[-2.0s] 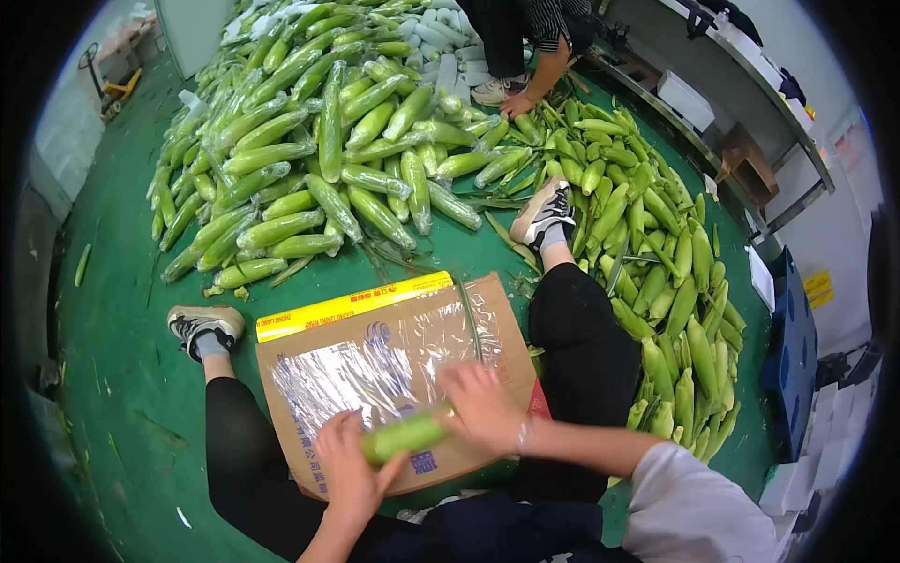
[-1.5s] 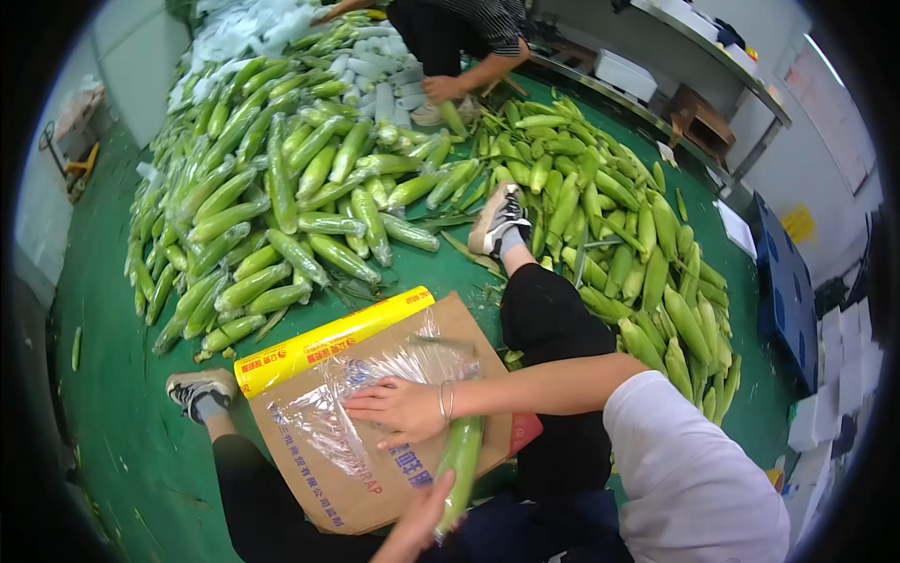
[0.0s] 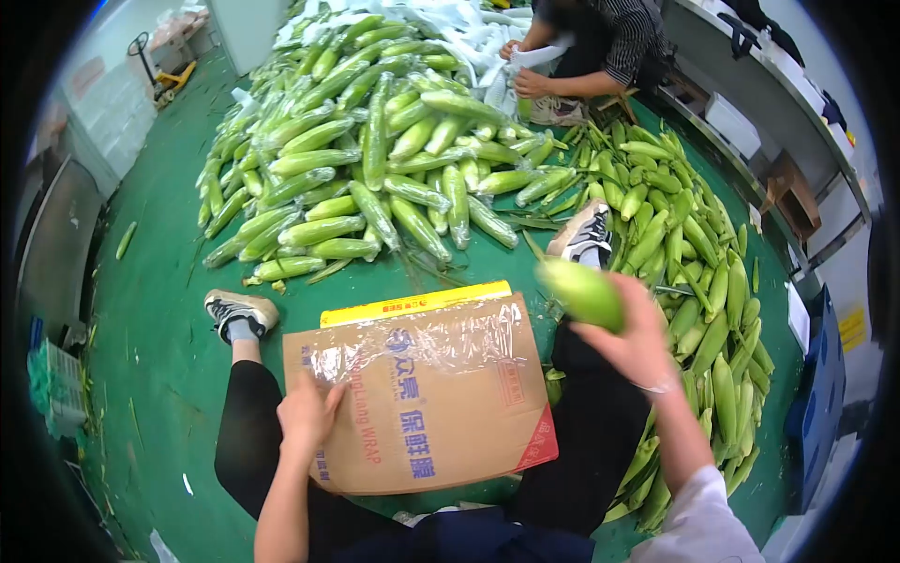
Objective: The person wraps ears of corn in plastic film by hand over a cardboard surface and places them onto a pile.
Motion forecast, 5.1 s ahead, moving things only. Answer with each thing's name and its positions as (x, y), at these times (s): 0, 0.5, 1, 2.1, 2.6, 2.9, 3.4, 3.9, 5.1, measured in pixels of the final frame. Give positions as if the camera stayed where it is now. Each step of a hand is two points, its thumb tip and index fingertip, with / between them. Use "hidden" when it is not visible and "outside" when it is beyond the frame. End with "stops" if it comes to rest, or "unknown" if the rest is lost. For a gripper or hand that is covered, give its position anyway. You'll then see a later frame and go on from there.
green ear of corn: (461, 107) (461, 107) (461, 107) (461, 107) (461, 107) (516, 257) (522, 253) stops
green ear of corn: (579, 291) (387, 338) (429, 352) (449, 517) (499, 341) (479, 150) (517, 130) hidden hidden
left hand: (341, 391)/(312, 386) (355, 344)/(345, 329) (389, 396)/(378, 360) (418, 558)/(397, 546) (561, 307)/(533, 263) (439, 115)/(441, 124) (443, 203)/(436, 200) (423, 408)/(418, 367) (332, 346)/(333, 361)
right hand: (586, 327)/(608, 278) (377, 355)/(361, 317) (526, 296)/(522, 297) (422, 431)/(406, 410) (521, 302)/(503, 311) (526, 258)/(520, 249) (589, 189)/(588, 162) (684, 457)/(692, 449) (419, 299)/(427, 293)

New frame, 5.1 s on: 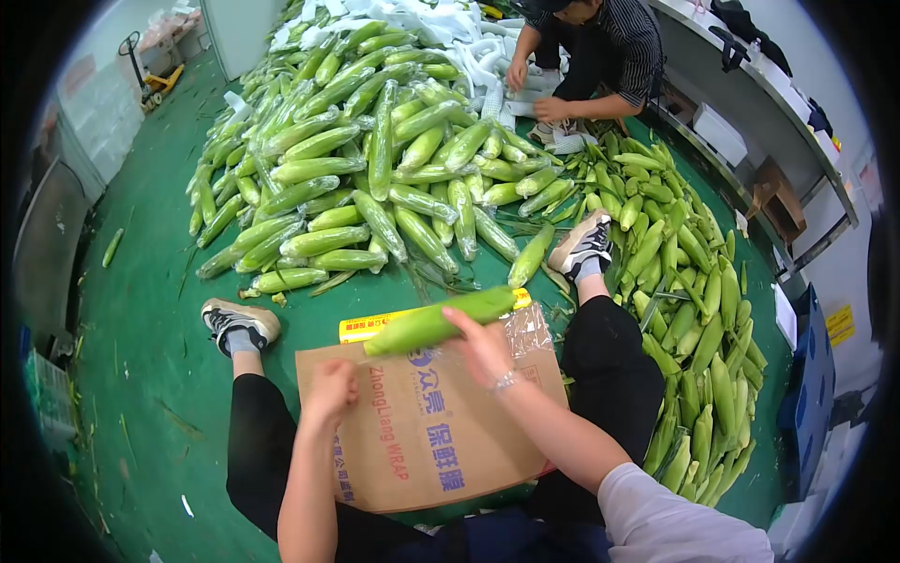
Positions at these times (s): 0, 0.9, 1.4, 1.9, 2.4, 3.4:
green ear of corn: (439, 322) (441, 353) (453, 451) (471, 426) (457, 501) (513, 167)
left hand: (351, 362)/(353, 377) (413, 392)/(409, 349) (440, 466)/(434, 422) (465, 451)/(429, 421) (462, 536)/(446, 514) (424, 258)/(422, 262)
right hand: (449, 313)/(451, 306) (530, 370)/(523, 347) (482, 454)/(490, 422) (427, 412)/(412, 378) (499, 452)/(484, 449) (542, 265)/(527, 250)

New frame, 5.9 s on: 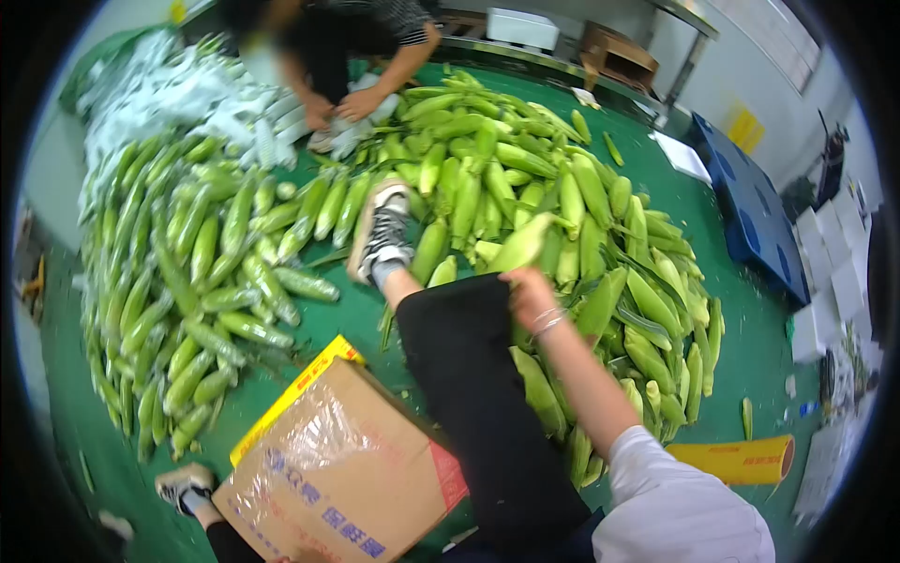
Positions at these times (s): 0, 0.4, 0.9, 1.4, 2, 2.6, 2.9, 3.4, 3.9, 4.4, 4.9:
green ear of corn: (520, 246) (398, 189) (317, 441) (295, 427) (299, 422) (337, 465) (415, 520) (412, 532) (295, 279) (244, 187) (244, 187)
green ear of corn: hidden hidden (592, 325) (592, 325) (592, 325) (592, 325) (592, 325) (592, 325) (589, 324) (511, 299) (282, 501)
left hand: outside/(287, 562) (261, 549)/(246, 550) (209, 527)/(220, 534) (234, 499)/(240, 505) (277, 492)/(239, 472) (314, 512)/(272, 491) (397, 554)/(395, 552) outside (249, 247)/(268, 246) (240, 517)/(229, 521) (239, 542)/(252, 555)
right hand: (530, 258)/(525, 254) (341, 300)/(344, 244) (290, 499)/(251, 474) (277, 478)/(241, 454) (322, 410)/(311, 399) (274, 486)/(275, 466) (330, 528)/(293, 498) (440, 475)/(436, 487) (584, 347)/(571, 314) (527, 370)/(527, 307) (313, 498)/(271, 480)

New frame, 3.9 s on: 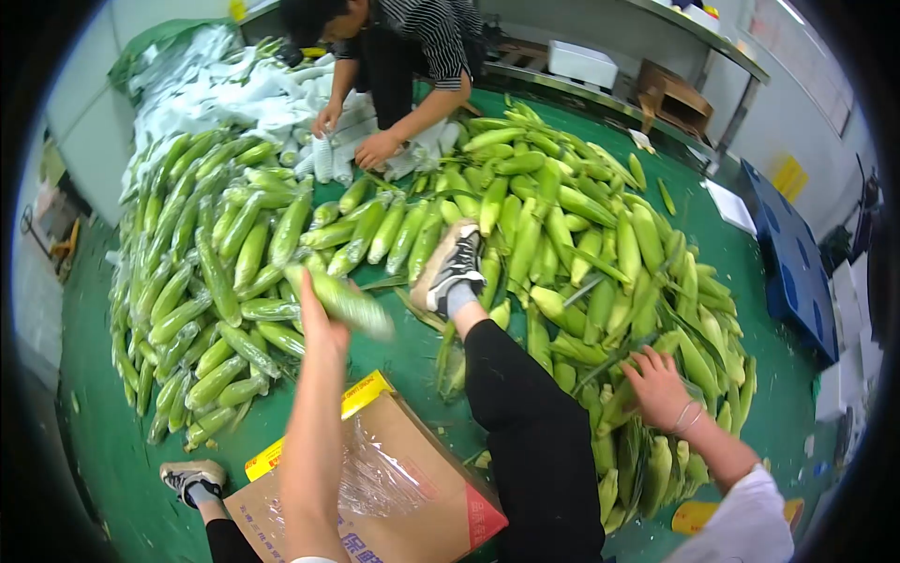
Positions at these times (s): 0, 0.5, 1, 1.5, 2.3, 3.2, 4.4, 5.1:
green ear of corn: (342, 300) (297, 199) (297, 199) (297, 199) (297, 199) (297, 199) (297, 199) hidden
green ear of corn: (636, 383) (572, 363) (286, 535) (278, 527) outside outside (276, 222) (205, 489)
green ear of corn: hidden hidden hidden hidden hidden hidden (555, 306) (263, 466)
left hand: (302, 269)/(322, 269) (251, 527)/(239, 527) (247, 551)/outside (281, 550)/(285, 561) outside/(346, 544) outside (272, 229)/(268, 238) (276, 537)/(261, 541)
right hand: (628, 406)/(621, 373) (581, 433)/(591, 373) (336, 524)/(296, 502) (338, 518)/(303, 494) (387, 486)/(393, 493) (311, 528)/(295, 503) (549, 322)/(562, 295) (301, 472)/(255, 437)

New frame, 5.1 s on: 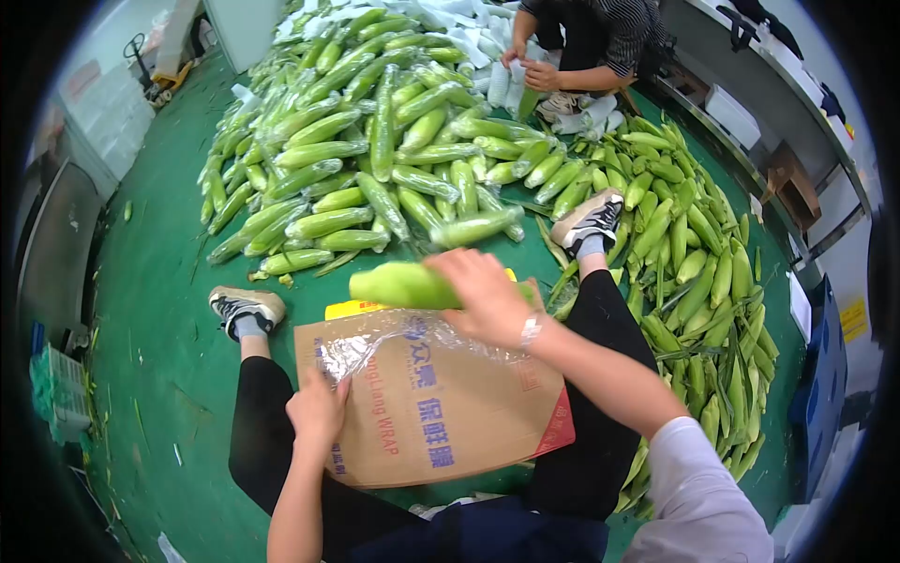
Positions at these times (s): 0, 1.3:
green ear of corn: (422, 286) (414, 363)
left hand: (343, 381)/(319, 381) (407, 382)/(382, 341)
right hand: (454, 307)/(439, 252) (384, 337)/(392, 330)

